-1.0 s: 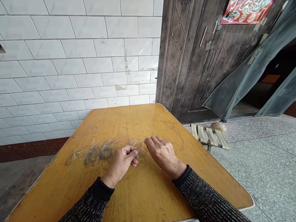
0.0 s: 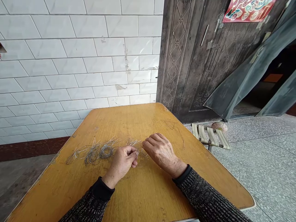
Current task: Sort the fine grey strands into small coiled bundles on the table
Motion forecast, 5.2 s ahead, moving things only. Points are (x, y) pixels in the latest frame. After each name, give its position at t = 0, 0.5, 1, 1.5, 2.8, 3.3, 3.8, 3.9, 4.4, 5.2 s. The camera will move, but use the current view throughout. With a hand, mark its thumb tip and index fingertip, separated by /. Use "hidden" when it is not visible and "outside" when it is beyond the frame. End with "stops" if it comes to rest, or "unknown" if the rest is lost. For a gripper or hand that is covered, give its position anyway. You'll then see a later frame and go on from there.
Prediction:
small coil of fine grey strands: (139, 152) (136, 150) (136, 148) (134, 146) (136, 150) (137, 150) (128, 142) (125, 138) (121, 139) (130, 144)
fine grey strand: hidden hidden hidden hidden (172, 128) (172, 128) (163, 121) (165, 122) (128, 117) (139, 140)
left hand: (139, 152)/(139, 158) (136, 149)/(135, 154) (134, 146)/(133, 150) (131, 142)/(133, 142) (136, 149)/(140, 149) (136, 150)/(141, 149) (128, 141)/(131, 139) (126, 139)/(129, 135) (124, 138)/(125, 137) (131, 143)/(131, 144)
right hand: (145, 145)/(147, 149) (148, 140)/(151, 146) (145, 144)/(147, 148) (148, 143)/(150, 148) (183, 136)/(182, 137) (181, 134)/(180, 136) (180, 124)/(182, 129) (180, 126)/(182, 130) (163, 131)/(162, 136) (145, 140)/(144, 145)

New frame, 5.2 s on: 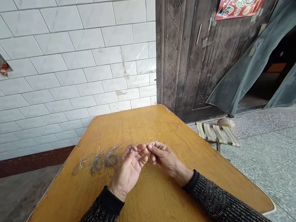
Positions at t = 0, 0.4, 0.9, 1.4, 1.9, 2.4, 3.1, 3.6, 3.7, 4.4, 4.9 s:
small coil of fine grey strands: (134, 150) (140, 153) (140, 154) (140, 151) (140, 152) (138, 151) (140, 154) (142, 157) (142, 158) (147, 164) (145, 159)
fine grey strand: (142, 146) (146, 148) (131, 135) (131, 136) (136, 140) (133, 137) (142, 147) hidden hidden hidden (142, 135)
left hand: (135, 150)/(135, 151) (141, 154)/(142, 155) (141, 154)/(143, 155) (140, 152)/(141, 149) (141, 152)/(141, 145) (139, 151)/(140, 148) (141, 153)/(143, 148) (144, 156)/(149, 157) (146, 156)/(149, 161) (148, 164)/(148, 166) (147, 161)/(146, 161)
right hand: (149, 145)/(148, 150) (149, 144)/(150, 152) (151, 142)/(151, 148) (153, 141)/(150, 141) (151, 150)/(144, 147) (149, 148)/(148, 147) (151, 152)/(145, 152) (148, 156)/(146, 158) (149, 156)/(146, 159) (147, 155)/(150, 156) (146, 154)/(148, 158)

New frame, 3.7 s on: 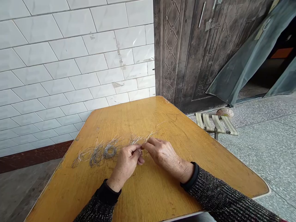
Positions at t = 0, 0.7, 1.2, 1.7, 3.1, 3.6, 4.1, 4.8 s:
small coil of fine grey strands: (141, 149) (145, 155) (143, 151) (144, 150) (140, 147) (143, 150) (144, 149) (146, 150)
fine grey strand: hidden hidden (140, 128) (137, 130) (127, 128) (131, 130) (130, 129) (141, 137)
left hand: (144, 148)/(147, 152) (146, 156)/(147, 157) (145, 153)/(144, 152) (144, 152)/(144, 152) (140, 149)/(138, 146) (142, 151)/(141, 148) (143, 150)/(142, 148) (145, 152)/(144, 151)
right hand: (147, 148)/(144, 150) (146, 147)/(148, 147) (144, 146)/(146, 149) (145, 143)/(147, 148) (147, 153)/(145, 145) (146, 152)/(147, 149) (147, 149)/(147, 146) (147, 146)/(148, 144)

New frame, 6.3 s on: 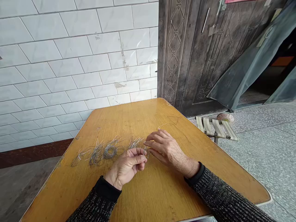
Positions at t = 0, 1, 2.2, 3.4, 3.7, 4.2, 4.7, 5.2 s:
small coil of fine grey strands: (147, 155) (147, 152) (145, 151) (138, 144) (139, 144) stops
left hand: (147, 158)/(144, 155) (146, 156)/(144, 152) (144, 151)/(145, 157) (137, 144)/(137, 145) (138, 144)/(138, 145) (140, 146)/(141, 144) (139, 146)/(138, 145) (139, 146)/(139, 147)
right hand: (149, 148)/(145, 146) (148, 147)/(145, 143) (147, 150)/(144, 148) (155, 141)/(147, 135) (147, 143)/(147, 148) (148, 142)/(152, 149) (146, 147)/(148, 149) (145, 149)/(149, 155)

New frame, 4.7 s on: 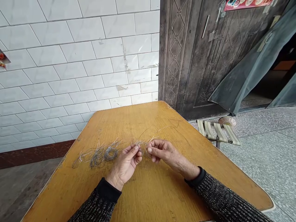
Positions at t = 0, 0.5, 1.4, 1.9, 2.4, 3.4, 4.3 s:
small coil of fine grey strands: (141, 147) (141, 149) (145, 153) (144, 153) (144, 152) (141, 151) (141, 148)
fine grey strand: hidden hidden hidden hidden hidden (177, 128) (156, 141)
left hand: (140, 148)/(139, 148) (140, 149)/(140, 150) (145, 154)/(145, 154) (145, 152)/(144, 154) (144, 151)/(147, 150) (141, 150)/(144, 149) (140, 147)/(145, 148)
right hand: (147, 150)/(149, 152) (146, 152)/(150, 158) (156, 142)/(151, 138) (160, 143)/(152, 139) (161, 140)/(155, 138) (184, 129)/(187, 132) (167, 139)/(166, 144)

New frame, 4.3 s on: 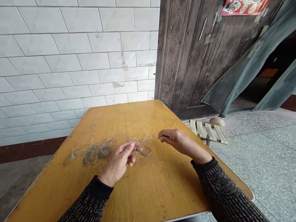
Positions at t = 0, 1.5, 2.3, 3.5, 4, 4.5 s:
small coil of fine grey strands: (135, 145) (134, 145) (136, 146) (139, 150) (139, 151) (141, 153)
fine grey strand: (150, 139) (128, 125) (135, 125) (142, 145) (141, 148) hidden
left hand: (135, 144)/(140, 146) (134, 145)/(133, 144) (136, 147)/(137, 142) (140, 149)/(143, 150) (141, 151)/(145, 152) (143, 154)/(148, 153)
right hand: (161, 137)/(160, 141) (149, 140)/(147, 143) (147, 140)/(147, 140) (146, 151)/(144, 152) (145, 154)/(145, 156) (145, 154)/(147, 158)

